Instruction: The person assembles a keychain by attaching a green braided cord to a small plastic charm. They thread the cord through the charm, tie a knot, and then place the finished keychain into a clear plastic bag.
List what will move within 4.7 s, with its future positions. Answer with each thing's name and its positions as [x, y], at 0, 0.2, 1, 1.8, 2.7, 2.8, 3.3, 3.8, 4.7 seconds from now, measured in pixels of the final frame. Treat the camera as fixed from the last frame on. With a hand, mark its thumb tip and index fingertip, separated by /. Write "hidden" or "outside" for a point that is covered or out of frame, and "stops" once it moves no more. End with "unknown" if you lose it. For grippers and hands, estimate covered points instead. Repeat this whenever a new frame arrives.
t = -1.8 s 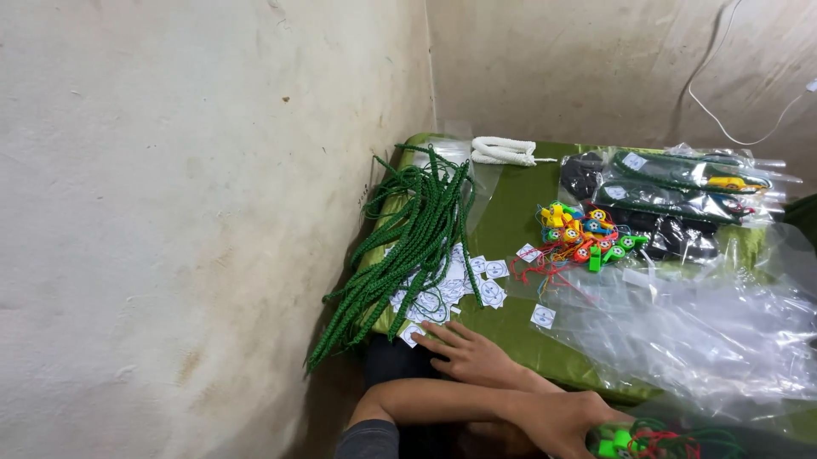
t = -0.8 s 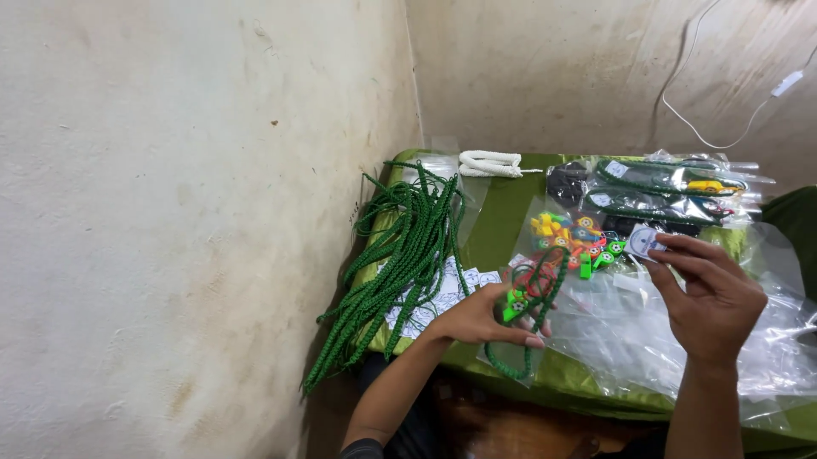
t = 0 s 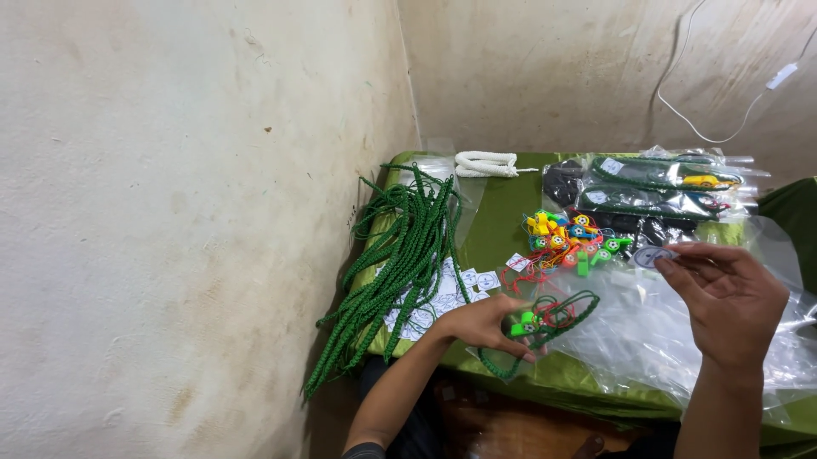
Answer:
clear bag with green cord and whistle: [536, 328] [540, 331] [548, 339] [581, 335] [669, 177] [665, 188] [652, 207] stops
small white paper label: [651, 256] [646, 268] [590, 321] hidden hidden hidden hidden hidden hidden
pile of colorful whistles: [572, 241] [572, 241] [572, 241] [572, 241] [572, 241] [572, 241] [572, 241] [569, 239] [522, 254]
left hand: [529, 363]/[550, 335] [529, 365]/[547, 341] [533, 371]/[557, 334] [564, 358]/[580, 345] [531, 279]/[535, 268] [532, 280]/[536, 270] [530, 283]/[533, 272] [526, 285]/[526, 278] [517, 269]/[517, 261]
right hand: [657, 264]/[682, 248] [653, 271]/[675, 256] [620, 293]/[601, 296] [608, 298]/[629, 247] [672, 177]/[686, 183] [670, 184]/[691, 193] [670, 205]/[707, 216] [578, 262]/[599, 230] [516, 282]/[509, 246]

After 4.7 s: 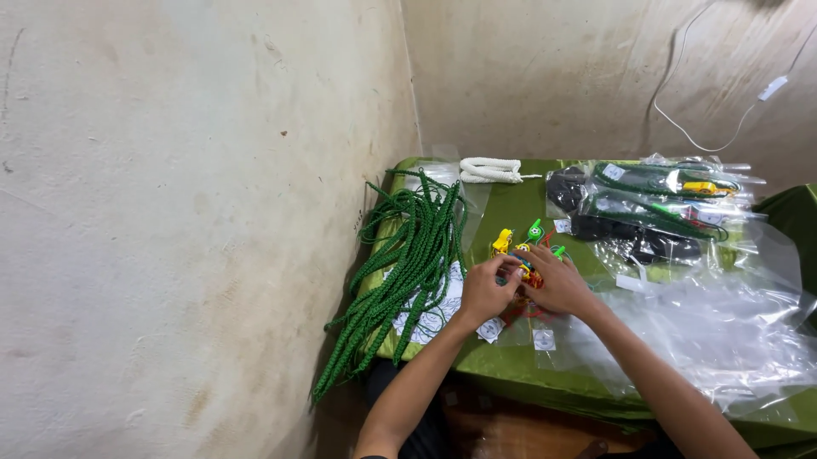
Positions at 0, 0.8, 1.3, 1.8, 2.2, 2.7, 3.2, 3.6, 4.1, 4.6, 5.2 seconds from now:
pile of colorful whistles: [529, 260] [517, 281] [518, 277] [517, 277] [509, 277] stops
small white paper label: [562, 226] [562, 226] [564, 231] [548, 242] [547, 251] [548, 252] hidden hidden hidden hidden hidden
left hand: [523, 274]/[523, 267] [531, 287]/[503, 242] [545, 309]/[509, 248] [535, 289]/[499, 240] [469, 235]/[466, 222] [468, 233]/[474, 229] [464, 231]/[473, 231] [419, 225]/[430, 221] [426, 225]/[436, 223] [439, 242]/[432, 231] [428, 243]/[423, 239]
right hand: [521, 288]/[513, 252] [504, 254]/[493, 234] [534, 246]/[541, 225] [550, 250]/[543, 228] [556, 250]/[546, 229] [546, 258]/[547, 247] [540, 258]/[530, 243] [466, 323]/[458, 321] [553, 289]/[553, 275] [613, 285]/[621, 268] [636, 280]/[638, 273]

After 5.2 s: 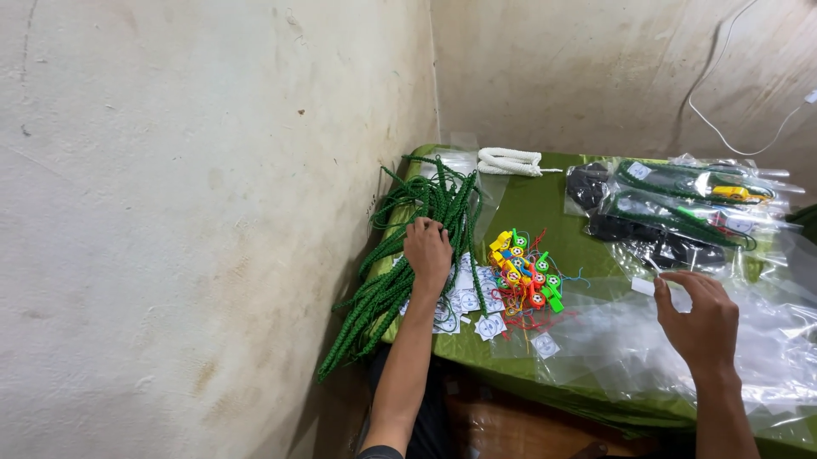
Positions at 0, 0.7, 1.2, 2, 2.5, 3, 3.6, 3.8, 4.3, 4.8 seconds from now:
green braided cord: hidden [462, 193] [468, 19] [453, 292] [538, 350] [474, 396] [497, 395] [548, 357] [576, 302] [566, 310]
left hand: [444, 232]/[439, 228] [465, 178]/[458, 171] [478, 17]/[485, 13] [334, 130]/[250, 104] [324, 295]/[273, 287] [281, 400]/[291, 380] [495, 412]/[489, 372] [550, 365]/[559, 371] [583, 317]/[550, 312] [576, 325]/[582, 309]
right hand: [658, 284]/[661, 278] [659, 285]/[662, 281] [657, 288]/[657, 284] [502, 418]/[474, 398] [802, 370]/[658, 351] [565, 392]/[537, 384] [540, 386]/[530, 386] [593, 347]/[584, 338] [701, 304]/[692, 289] [600, 329]/[589, 299]

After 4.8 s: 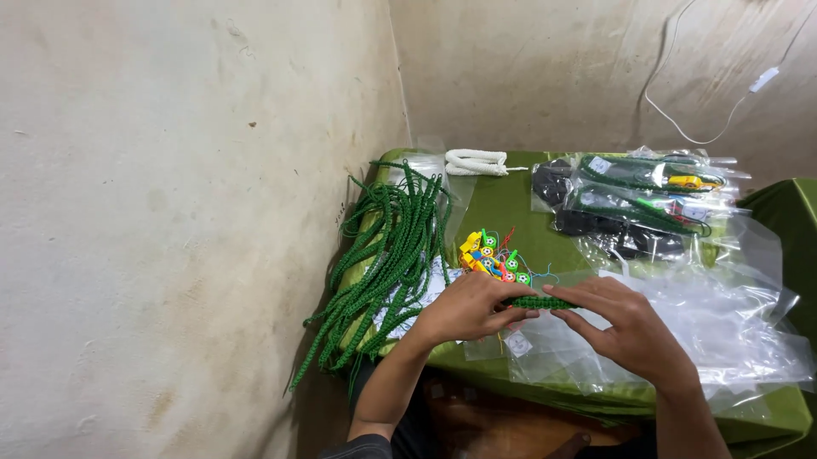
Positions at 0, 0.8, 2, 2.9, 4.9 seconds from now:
green braided cord: [526, 302] [537, 295] [518, 310] [520, 301] [571, 284]
left hand: [535, 317]/[541, 300] [478, 287]/[463, 309] [522, 323]/[524, 306] [530, 313]/[499, 299] [417, 245]/[417, 276]
right hand: [559, 318]/[546, 290] [623, 319]/[610, 291] [546, 323]/[539, 309] [561, 326]/[557, 298] unknown

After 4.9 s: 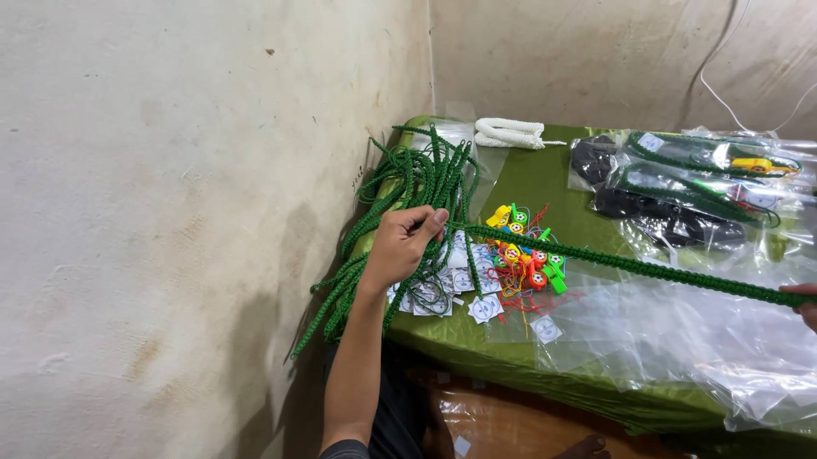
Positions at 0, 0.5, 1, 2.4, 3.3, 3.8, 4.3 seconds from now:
green braided cord: [632, 265] [665, 297] [721, 341] [636, 270] [576, 263] [523, 258] [472, 256]
left hand: [445, 209]/[441, 245] [471, 309]/[460, 325] [558, 389]/[567, 374] [604, 307]/[612, 292] [565, 294]/[580, 261] [529, 230]/[547, 211] [497, 210]/[509, 221]

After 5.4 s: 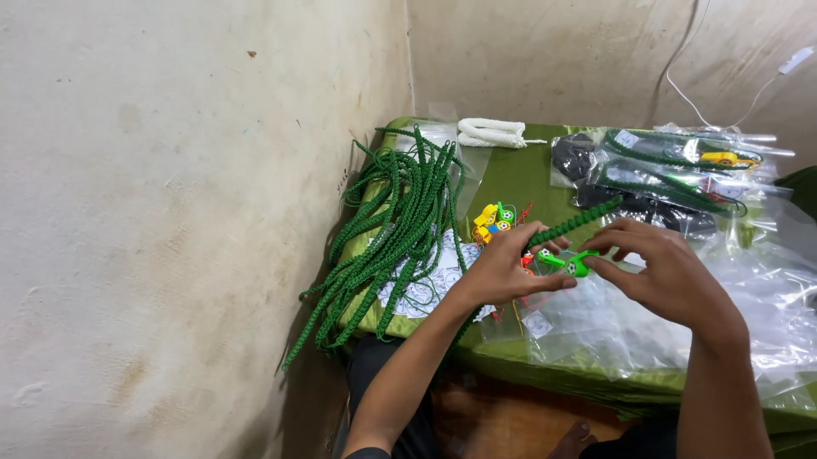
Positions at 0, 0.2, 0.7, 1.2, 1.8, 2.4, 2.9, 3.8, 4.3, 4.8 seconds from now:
green braided cord: [517, 251] [521, 253] [504, 252] [496, 247] [493, 242] [499, 248] [508, 250] [510, 248] [529, 260] [532, 267]
green whistle with red string: [578, 265] [609, 240] [742, 204] [779, 206] [816, 211] [638, 260] hidden hidden [621, 261] [620, 262]
left hand: [574, 285]/[566, 248] [567, 276]/[533, 264] [547, 281]/[516, 264] [542, 262]/[528, 262] [530, 254]/[496, 250] [539, 245]/[509, 248] [541, 253]/[514, 255] [555, 257]/[519, 260] [566, 252]/[545, 278] [571, 270]/[552, 289]
right hand: [585, 265]/[585, 256] [626, 237]/[622, 223] [769, 200]/[773, 192] [808, 205]/[806, 192] outside [645, 253]/[635, 248] [552, 277]/[550, 253] [571, 257]/[572, 246] [623, 244]/[626, 236] [618, 250]/[626, 240]

